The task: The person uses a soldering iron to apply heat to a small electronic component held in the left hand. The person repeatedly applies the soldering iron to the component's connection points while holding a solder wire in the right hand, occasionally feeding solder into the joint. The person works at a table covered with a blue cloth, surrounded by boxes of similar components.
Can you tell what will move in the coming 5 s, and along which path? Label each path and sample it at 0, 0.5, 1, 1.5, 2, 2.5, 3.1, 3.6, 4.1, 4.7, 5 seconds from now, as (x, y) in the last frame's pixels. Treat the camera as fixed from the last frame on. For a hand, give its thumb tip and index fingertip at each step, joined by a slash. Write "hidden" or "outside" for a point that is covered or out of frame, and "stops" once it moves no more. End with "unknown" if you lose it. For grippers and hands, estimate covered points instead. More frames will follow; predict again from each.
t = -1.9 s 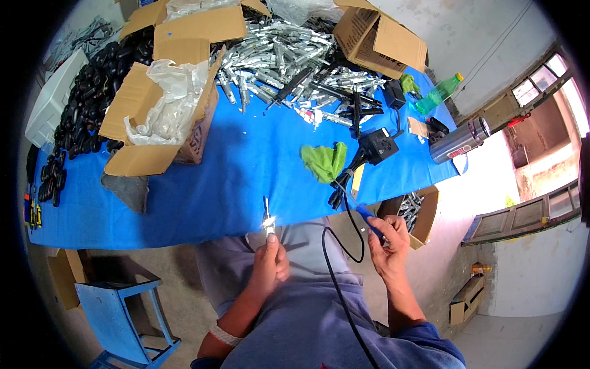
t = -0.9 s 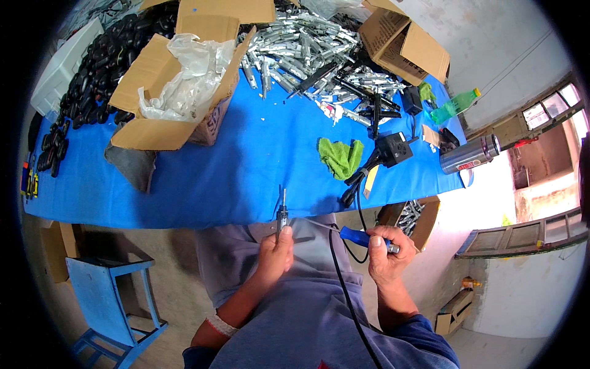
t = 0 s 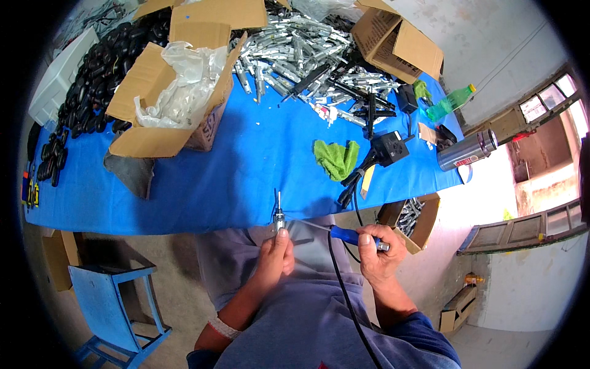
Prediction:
blue-handled screwdriver: (351, 237) (351, 237) (348, 237) (339, 219) (338, 209) (311, 192) (319, 194) (322, 185) (322, 180) (322, 175) (315, 174)
right hand: (358, 234)/(363, 233) (357, 233)/(362, 233) (353, 237)/(359, 232) (348, 217)/(348, 212) (342, 196)/(332, 195) (325, 175)/(322, 207) (342, 167)/(318, 176) (336, 153)/(322, 179) (335, 169)/(326, 199) (351, 143)/(319, 163) (321, 137)/(308, 175)

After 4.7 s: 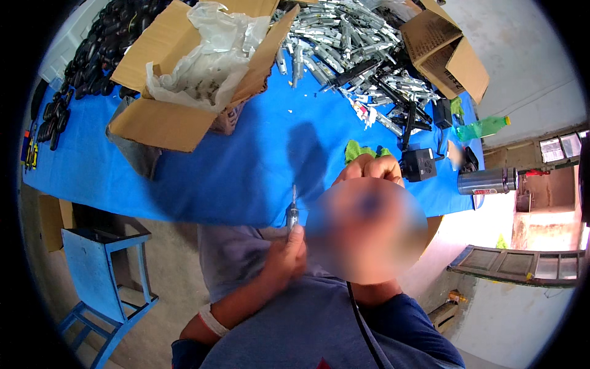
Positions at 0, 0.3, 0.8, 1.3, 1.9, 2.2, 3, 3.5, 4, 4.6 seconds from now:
blue-handled screwdriver: (367, 202) (361, 201) (350, 198) (362, 197) (353, 204) (360, 213) (354, 175) (364, 203) stops
right hand: (408, 176)/(364, 186) (389, 173)/(353, 201) (392, 176)/(355, 184) (409, 175)/(367, 216) (386, 183)/(357, 191) (414, 198)/(375, 211) (388, 152)/(366, 189) (414, 188)/(376, 204) (382, 210)/(368, 242) (418, 192)/(383, 205)

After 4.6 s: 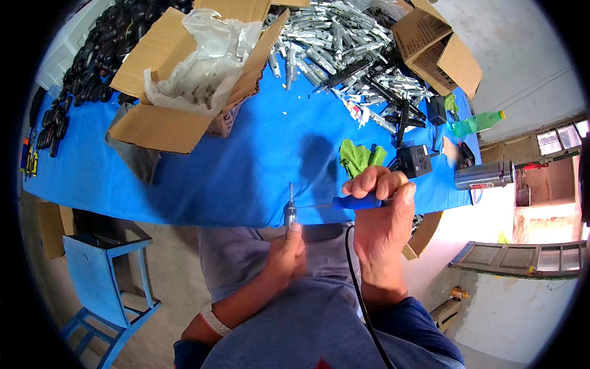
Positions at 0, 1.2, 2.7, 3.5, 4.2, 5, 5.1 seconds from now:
right hand: (411, 186)/(378, 200) (407, 182)/(366, 191) (421, 206)/(374, 223) (401, 174)/(371, 179) (389, 198)/(365, 212) (410, 202)/(367, 208) (408, 203)/(367, 213)

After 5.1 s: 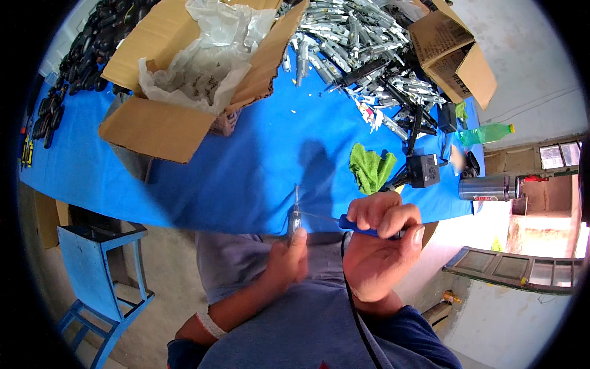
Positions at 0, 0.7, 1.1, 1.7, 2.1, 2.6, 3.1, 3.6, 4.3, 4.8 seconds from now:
blue-handled screwdriver: (369, 228) (383, 211) (376, 226) (365, 205) (388, 224) (397, 234) (389, 242) (402, 312) (378, 368) outside
black component with metal pin: (294, 223) (296, 220) (295, 220) (296, 225) (294, 220) (294, 224) (294, 228) (288, 228) (284, 231) (287, 241)
left hand: (301, 229)/(298, 257) (301, 226)/(298, 254) (301, 225)/(299, 254) (302, 232)/(298, 259) (299, 228)/(295, 255) (302, 231)/(295, 255) (302, 237)/(294, 249) (300, 245)/(296, 242) (291, 244)/(285, 261) (281, 243)/(289, 268)
right hand: (426, 229)/(382, 234) (430, 201)/(384, 205) (428, 223)/(391, 223) (382, 208)/(373, 226) (441, 204)/(412, 219) (430, 209)/(413, 223) (418, 217)/(402, 230) (396, 342)/(383, 329) outside outside

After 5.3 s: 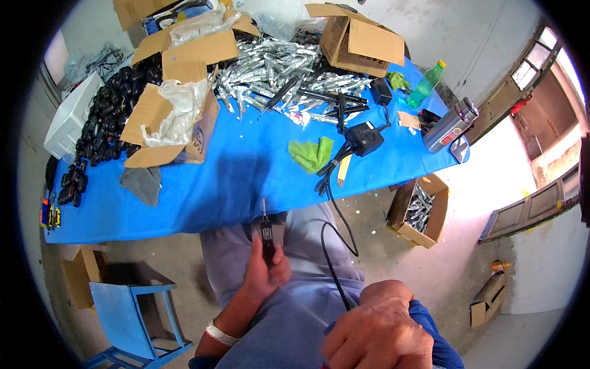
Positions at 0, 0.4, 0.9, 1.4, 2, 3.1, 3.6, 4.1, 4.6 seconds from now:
blue-handled screwdriver: (343, 339) (371, 287) (277, 243) (293, 236) (300, 252) (309, 254) (314, 246) stops
black component with metal pin: (267, 241) (256, 251) (244, 249) (257, 238) (259, 246) (273, 253) (278, 249) (273, 245) (280, 247)
left hand: (252, 234)/(274, 261) (241, 246)/(264, 273) (225, 245)/(256, 276) (234, 237)/(267, 272) (237, 233)/(269, 277) (252, 257)/(281, 275) (261, 260)/(284, 278) (256, 247)/(278, 273) (267, 252)/(284, 276)
right hand: outside (358, 293)/(340, 283) (257, 245)/(248, 236) (264, 240)/(251, 227) (267, 267)/(258, 240) (282, 256)/(262, 245) (290, 248)/(267, 232) (287, 239)/(270, 226) (292, 231)/(276, 224)

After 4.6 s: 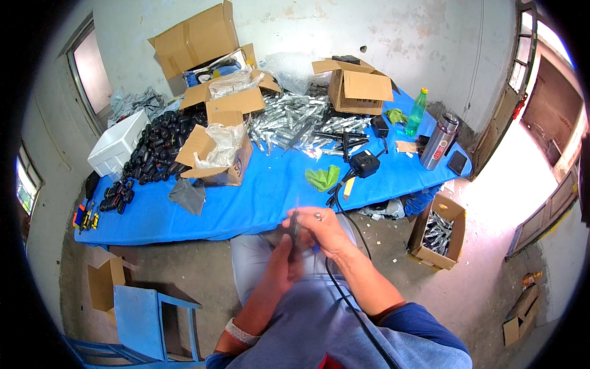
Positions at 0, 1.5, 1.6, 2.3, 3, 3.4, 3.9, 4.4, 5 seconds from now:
blue-handled screwdriver: (317, 229) (336, 219) (354, 208) (330, 111) (318, 152) (310, 156) (319, 209) (314, 244) (308, 246)
black component with metal pin: (293, 233) (306, 237) (319, 221) (316, 117) (311, 125) hidden hidden hidden hidden
black component with metal pin: (300, 135) (300, 135) (300, 135) (300, 135) (301, 135) (292, 138) (302, 189) (300, 233) (284, 245)
left hand: (283, 234)/(295, 259) (288, 235)/(301, 260) (289, 233)/(302, 256) (283, 249)/(287, 262) (274, 258)/(280, 269) (273, 254)/(280, 265) (270, 225)/(293, 240) (289, 232)/(301, 237) (267, 228)/(290, 243)
right hand: (300, 216)/(291, 216) (319, 205)/(317, 210) (339, 190)/(337, 193) (318, 101)/(319, 107) (297, 142)/(309, 145) (297, 148)/(296, 149) (304, 200)/(301, 198) (294, 242)/(294, 228) (292, 256)/(287, 238)

